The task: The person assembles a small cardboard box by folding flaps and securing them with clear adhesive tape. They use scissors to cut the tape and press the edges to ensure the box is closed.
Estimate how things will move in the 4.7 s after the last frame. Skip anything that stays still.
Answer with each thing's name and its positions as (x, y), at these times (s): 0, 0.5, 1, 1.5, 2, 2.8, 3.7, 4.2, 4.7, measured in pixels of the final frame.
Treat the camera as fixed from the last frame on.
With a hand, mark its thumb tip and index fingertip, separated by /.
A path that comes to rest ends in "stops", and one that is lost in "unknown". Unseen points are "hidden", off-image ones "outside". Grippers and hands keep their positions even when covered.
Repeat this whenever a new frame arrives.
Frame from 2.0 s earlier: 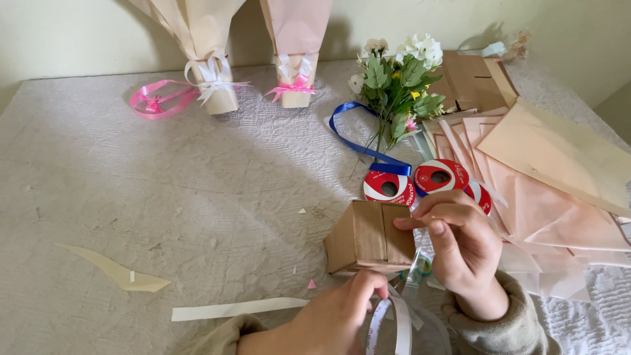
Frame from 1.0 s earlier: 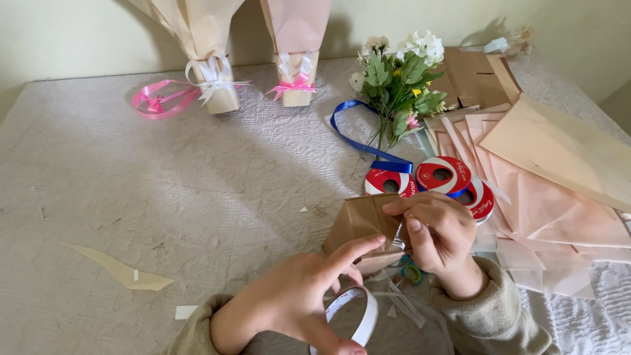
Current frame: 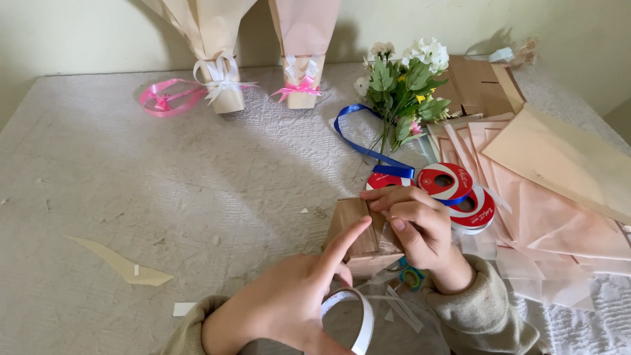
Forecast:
small tall cardboard box: (363, 235) (365, 244) (369, 247) (373, 246) (373, 247) (372, 250) stops
roll of clear adhesive tape: (341, 325) (326, 326) (326, 330) (329, 328) (329, 325) (325, 328) (332, 336) (374, 333) (378, 332)
left hand: outside/(364, 219) outside/(370, 237) outside/(376, 248) outside/(369, 223) outside/(360, 217) outside/(368, 230) outside/(375, 250) (351, 318)/(380, 266) outside/(377, 257)
right hand: (400, 219)/(389, 221) (391, 218)/(383, 218) (396, 229)/(384, 233) (399, 224)/(388, 233) (398, 229)/(388, 237) (387, 224)/(382, 232) (392, 228)/(383, 237) (388, 209)/(379, 217) (381, 201)/(374, 215)

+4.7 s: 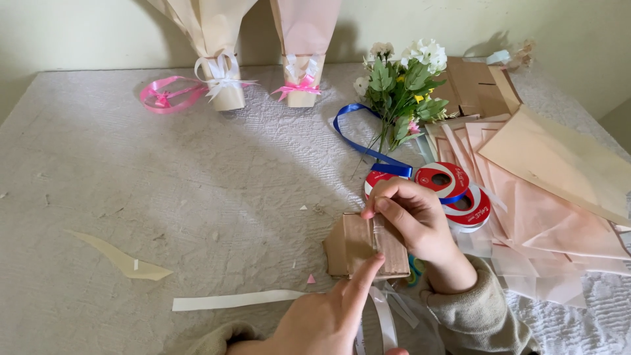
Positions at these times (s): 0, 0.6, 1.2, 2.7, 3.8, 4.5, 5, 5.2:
small tall cardboard box: (367, 247) (367, 248) (369, 247) (365, 228) (366, 225) (382, 213) (383, 205) (382, 202)
roll of clear adhesive tape: (377, 326) (377, 330) (378, 331) (362, 312) (366, 310) (369, 287) (368, 276) (369, 272)
blue-handled scissors: (412, 266) (412, 266) (412, 266) (412, 266) (412, 266) (412, 266) (404, 255) (402, 255)
left hand: (401, 350)/(376, 253) (397, 352)/(375, 257) (398, 353)/(380, 259) (385, 318)/(370, 229) (380, 315)/(374, 266) (375, 273)/(391, 244) (373, 261)/(390, 234) (371, 271)/(387, 229)
right hand: (380, 198)/(374, 211) (379, 202)/(372, 215) (376, 204)/(377, 214) (394, 201)/(366, 206) (396, 203)/(371, 208) (424, 175)/(416, 160) (409, 283)/(384, 236) (411, 275)/(397, 255)

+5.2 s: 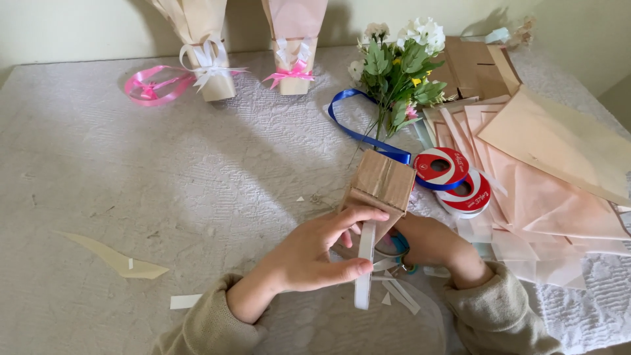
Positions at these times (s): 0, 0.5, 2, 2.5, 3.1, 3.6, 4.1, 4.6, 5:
small tall cardboard box: (377, 191) (375, 190) (370, 192) (377, 199) (382, 200) (384, 198) (386, 198) (361, 155) (361, 155)
roll of clear adhesive tape: (365, 265) (359, 261) (343, 258) (351, 268) (358, 273) (362, 273) (363, 275) (356, 260) (353, 261)
blue-handled scissors: (399, 244) (443, 239) (468, 214) (468, 250) (475, 258) (451, 266) (435, 264) (426, 264) (395, 243)
left hand: (367, 265)/(383, 219) (361, 254)/(381, 212) (337, 251)/(371, 216) (353, 260)/(378, 228) (359, 268)/(385, 239) (361, 266)/(385, 236) (363, 268)/(387, 239) (354, 264)/(374, 226) (367, 258)/(365, 228)
right hand: (409, 263)/(394, 243) (462, 249)/(441, 208) (502, 239)/(460, 182) (502, 286)/(449, 250) (535, 304)/(475, 283) (501, 314)/(460, 286) (474, 314)/(447, 287) (436, 306)/(428, 280) (397, 268)/(383, 243)

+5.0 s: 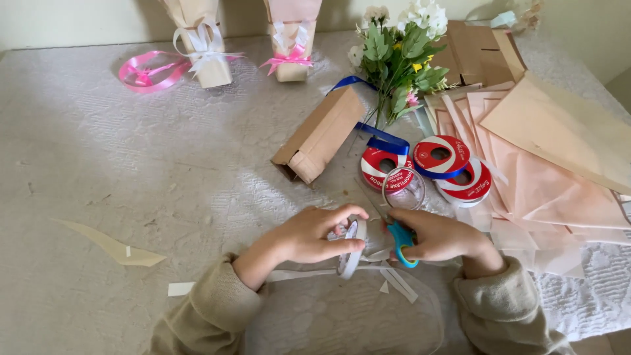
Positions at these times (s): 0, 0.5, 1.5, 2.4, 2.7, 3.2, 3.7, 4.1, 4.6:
small tall cardboard box: (319, 135) (332, 138) (391, 210) (368, 241) (371, 254) (367, 290) (369, 284) (372, 268) (361, 244)
blue-handled scissors: (394, 230) (388, 232) (363, 220) stops
left hand: (365, 244)/(365, 215) (324, 180)/(306, 142) (374, 275)/(387, 251) (385, 311)/(355, 222) (380, 297)/(365, 217) (375, 337)/(361, 272) (352, 328)/(362, 271) (362, 287)/(375, 282) (368, 281)/(361, 246)
right hand: (397, 255)/(383, 230) (387, 254)/(388, 232) (389, 258)/(404, 189) (371, 296)/(392, 220) (399, 309)/(409, 232) (409, 335)/(392, 289) (415, 294)/(403, 238) (421, 301)/(391, 284) (392, 283)/(379, 245)

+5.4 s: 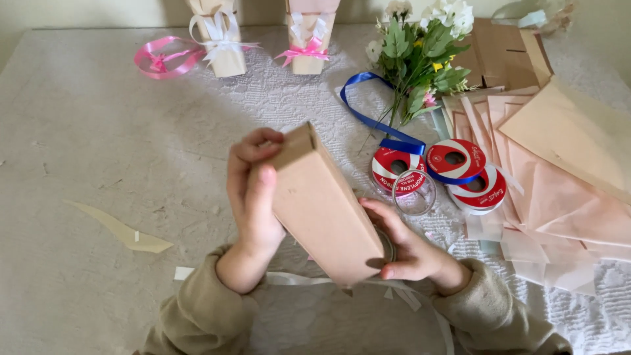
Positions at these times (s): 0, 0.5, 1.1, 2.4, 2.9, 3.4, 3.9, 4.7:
small tall cardboard box: (323, 207) (321, 198) (310, 198) (309, 199) (317, 184) (330, 211) (332, 221) (325, 218)
left hand: (270, 168)/(274, 155) (244, 130)/(270, 134) (261, 144)/(261, 141) (292, 158)/(276, 159) (290, 153)/(272, 143) (303, 171)/(275, 157) (318, 186)/(287, 157) (314, 181)/(280, 162)
right hand: (384, 279)/(364, 201) (376, 256)/(399, 237) (358, 261)/(369, 253) (326, 269)/(328, 263) (362, 242)/(367, 246) (388, 230)/(401, 236) (396, 234)/(412, 252) (372, 226)/(367, 215)

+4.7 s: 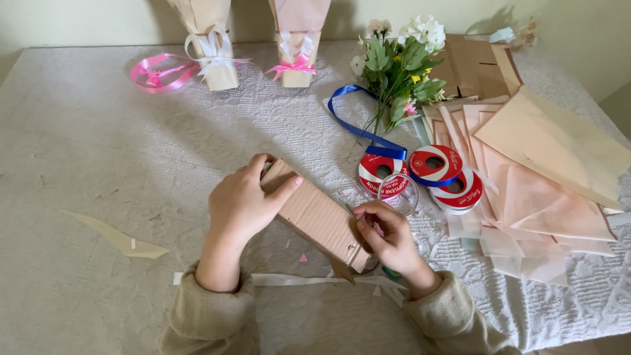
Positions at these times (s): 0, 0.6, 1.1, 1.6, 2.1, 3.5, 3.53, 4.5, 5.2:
small tall cardboard box: (315, 215) (322, 247) (331, 264) (344, 275) (361, 277) (371, 260) (373, 259) (357, 269) (309, 200)
left hand: (304, 179)/(273, 163) (321, 226)/(315, 174) (335, 301)/(352, 236) (336, 330)/(352, 269) (342, 318)/(360, 266) (382, 299)/(393, 221) (382, 296)/(395, 222) (359, 302)/(360, 257) (227, 150)/(245, 152)
right hand: (360, 222)/(355, 212) (370, 239)/(381, 232) (382, 207)/(385, 201) (405, 191)/(401, 190) (395, 264)/(377, 229) (405, 247)/(370, 236) (405, 247)/(371, 235) (391, 270)/(367, 246) (355, 254)/(375, 221)

